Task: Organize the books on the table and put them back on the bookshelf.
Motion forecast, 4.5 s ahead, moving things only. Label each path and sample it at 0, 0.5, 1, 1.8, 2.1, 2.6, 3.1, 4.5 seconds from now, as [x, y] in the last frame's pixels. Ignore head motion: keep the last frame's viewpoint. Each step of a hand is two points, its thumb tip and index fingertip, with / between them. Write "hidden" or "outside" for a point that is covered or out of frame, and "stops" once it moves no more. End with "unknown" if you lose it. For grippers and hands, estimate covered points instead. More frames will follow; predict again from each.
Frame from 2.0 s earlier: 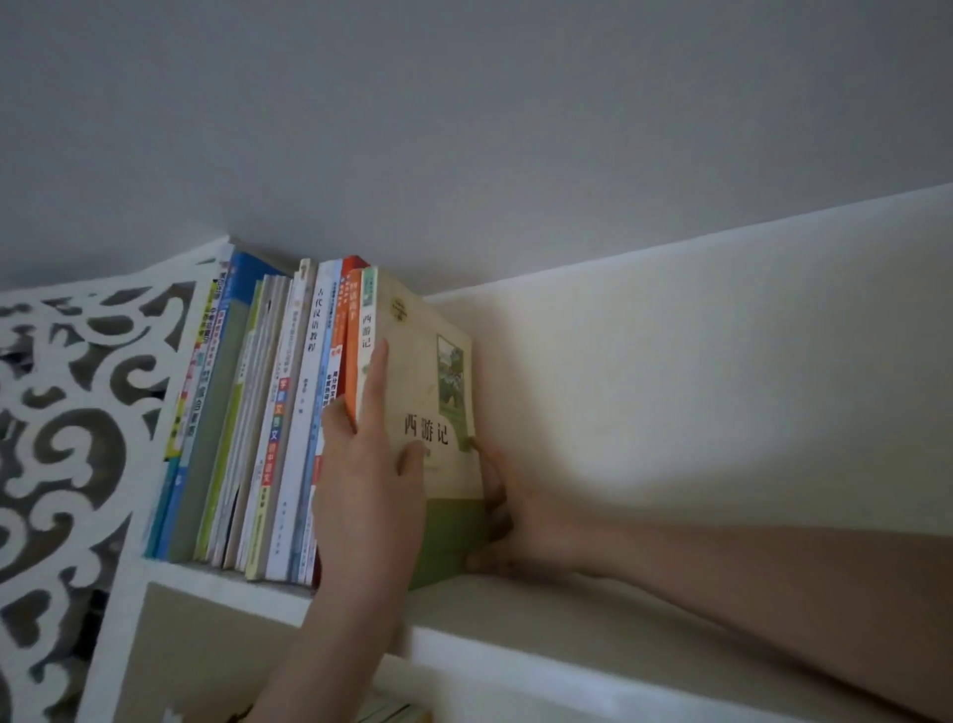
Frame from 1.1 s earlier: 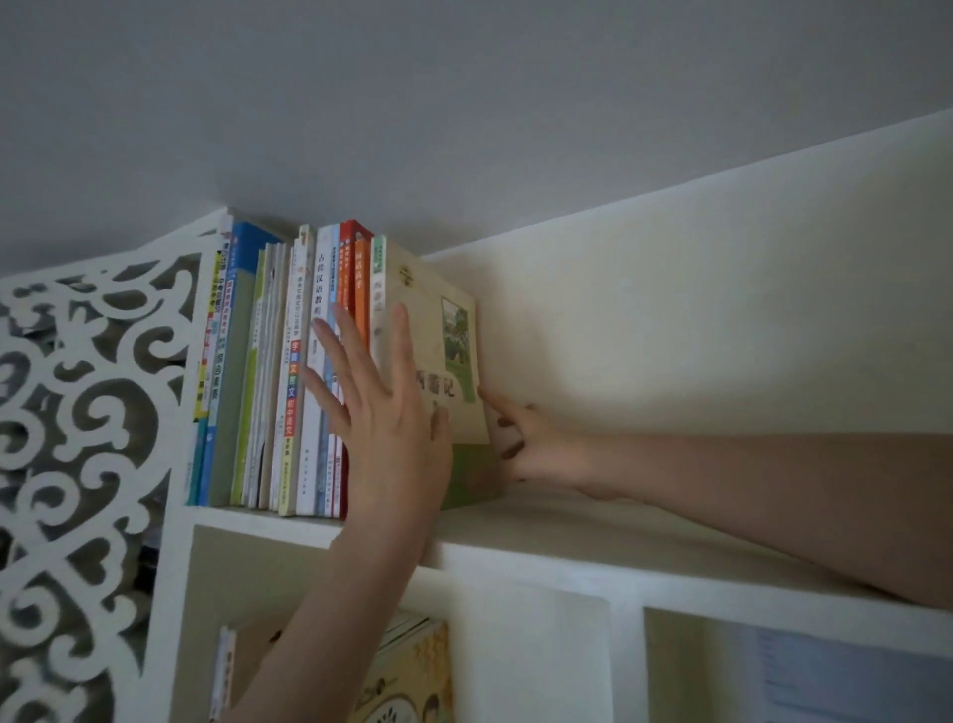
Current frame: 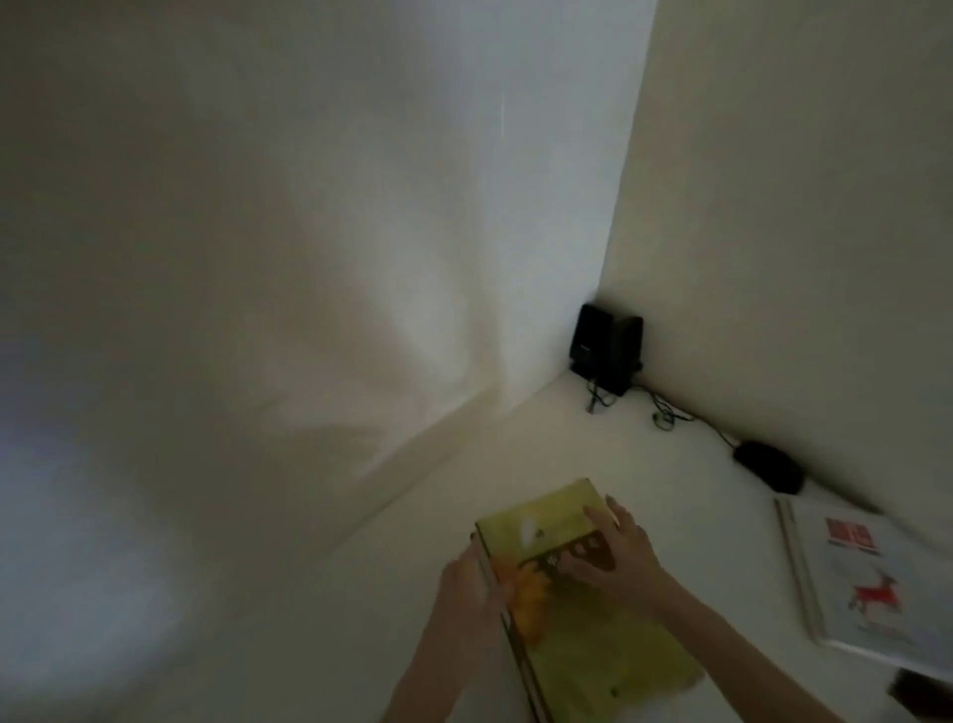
book stack with olive-yellow Chinese history cover: [584, 604] [587, 604] [585, 603] [598, 583] [587, 546] hidden hidden hidden
left hand: [512, 564]/[495, 525] [548, 598]/[489, 590] [553, 595]/[502, 578] [571, 590]/[498, 534] [549, 552]/[486, 492] unknown
right hand: [556, 550]/[581, 497] [596, 563]/[592, 570] [596, 567]/[594, 560] [620, 581]/[611, 553] [622, 561]/[655, 461] [514, 447]/[680, 126] unknown

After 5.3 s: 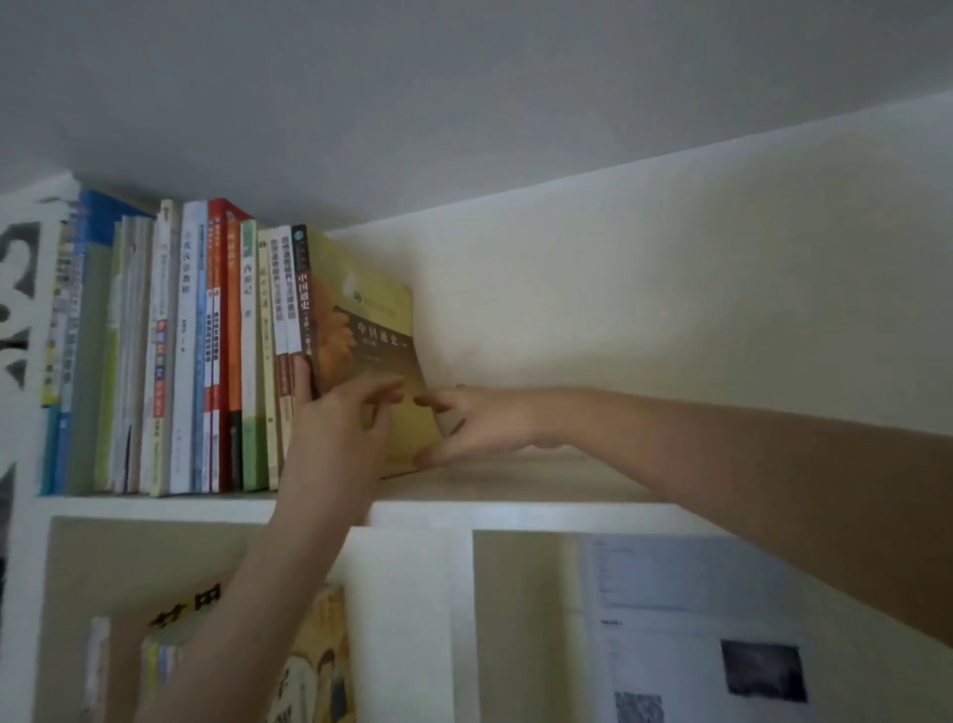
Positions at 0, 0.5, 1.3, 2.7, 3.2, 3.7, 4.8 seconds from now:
book stack with olive-yellow Chinese history cover: [357, 358] [299, 281] stops
book stack with green psychology cover and orange flower: hidden hidden hidden hidden [854, 427] [390, 345] [384, 356]
left hand: [389, 396]/[411, 371] outside unknown
right hand: [416, 466]/[415, 399] outside/[917, 476] unknown

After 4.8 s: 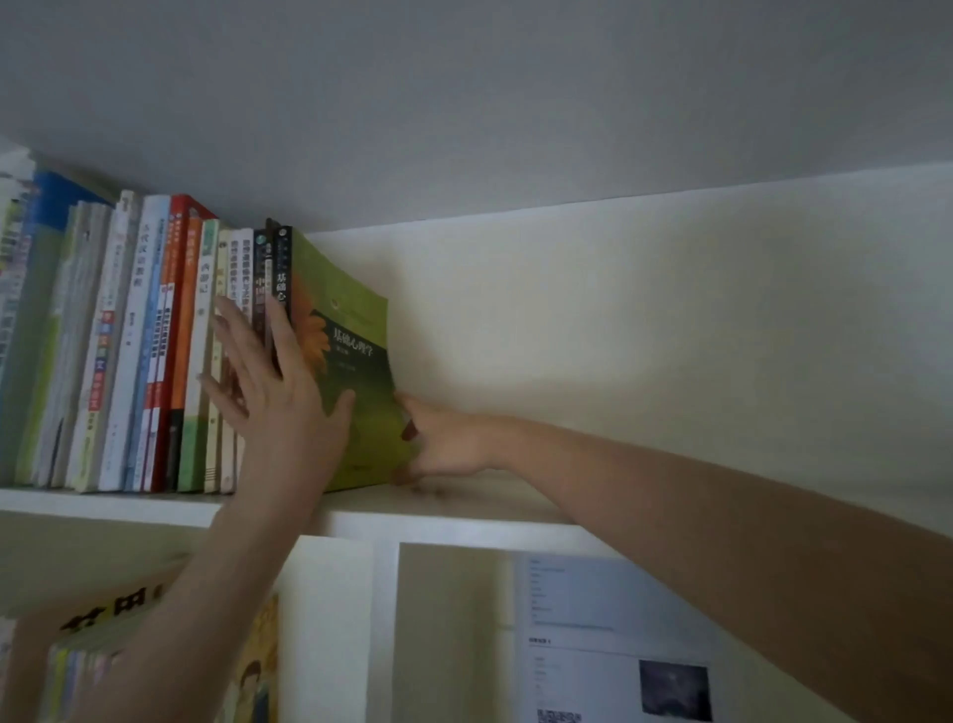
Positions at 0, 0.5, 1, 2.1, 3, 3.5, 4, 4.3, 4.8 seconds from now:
book stack with green psychology cover and orange flower: [335, 365] [237, 279] stops
book stack with cream and green Dawn Blossoms cover: hidden hidden hidden hidden hidden outside [578, 331] [422, 289] [375, 365]
left hand: [353, 384]/[265, 292] [676, 389]/[719, 333] outside unknown
right hand: [398, 482]/[390, 422] [623, 451]/[608, 366] outside unknown

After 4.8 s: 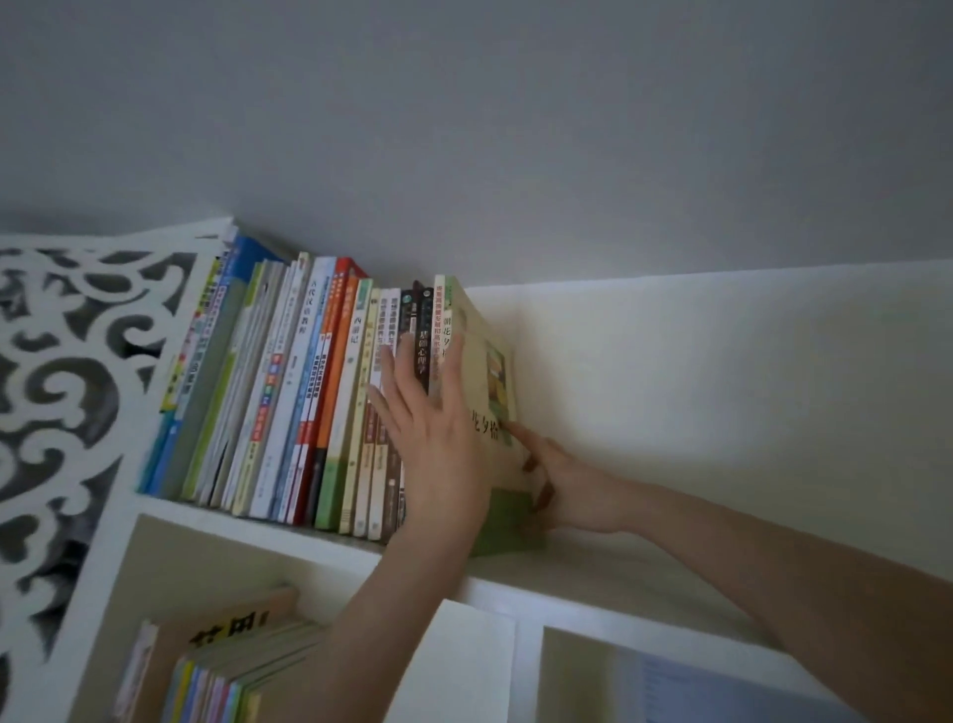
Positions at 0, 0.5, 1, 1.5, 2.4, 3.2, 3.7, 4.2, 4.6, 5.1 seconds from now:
book stack with cream and green Dawn Blossoms cover: [479, 417] [476, 411] [454, 421] stops
book stack with pale yellow Modern Chinese cover: hidden hidden hidden hidden hidden hidden hidden [631, 345] [521, 419] [512, 423]
left hand: [448, 420]/[455, 325] [473, 426]/[462, 324] [800, 543]/[870, 525] unknown
right hand: [516, 522]/[502, 418] [511, 521]/[529, 420] [729, 539]/[711, 439] unknown

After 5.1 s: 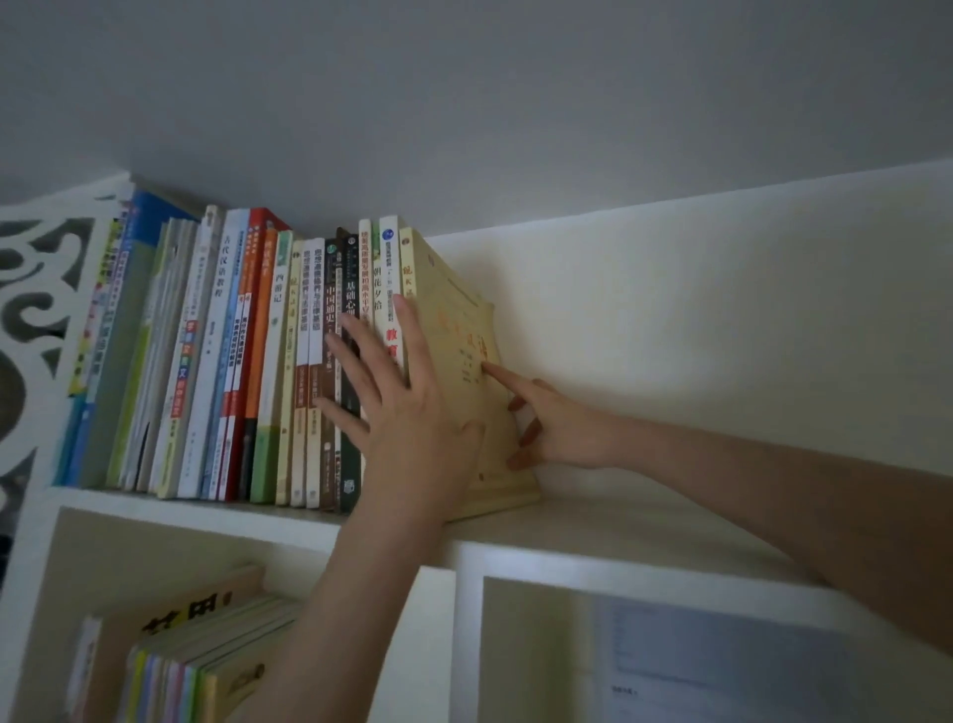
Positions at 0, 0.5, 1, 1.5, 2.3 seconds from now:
left hand: [477, 400]/[385, 289] [677, 373]/[693, 310] unknown
right hand: [502, 465]/[483, 362] [589, 472]/[561, 376] unknown

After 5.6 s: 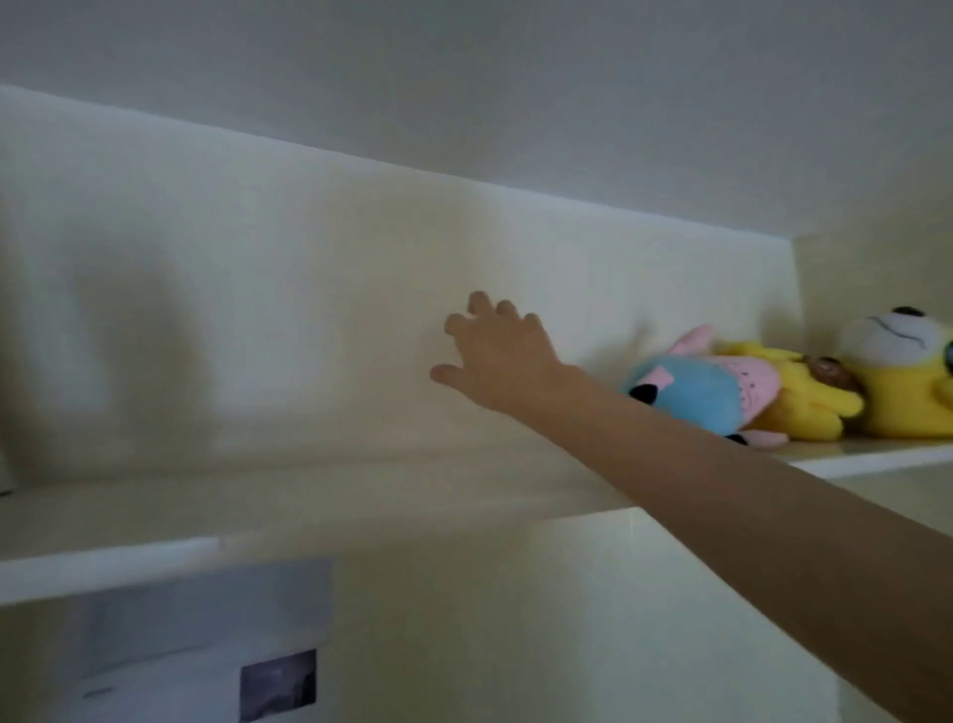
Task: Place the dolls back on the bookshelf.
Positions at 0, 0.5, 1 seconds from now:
pink and blue pig plush: [707, 394] [635, 389] [511, 362]
right hand: [427, 368]/[447, 319] [573, 427]/[566, 361] [465, 438]/[417, 377]

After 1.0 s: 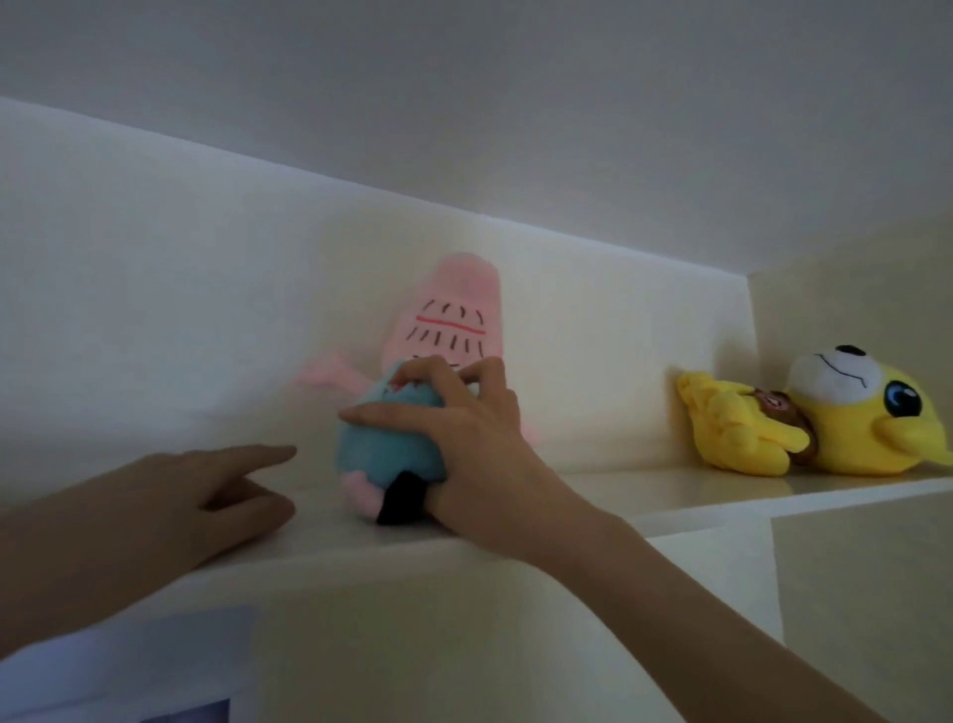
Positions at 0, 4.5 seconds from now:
pink and blue pig plush: [429, 395] [324, 366]

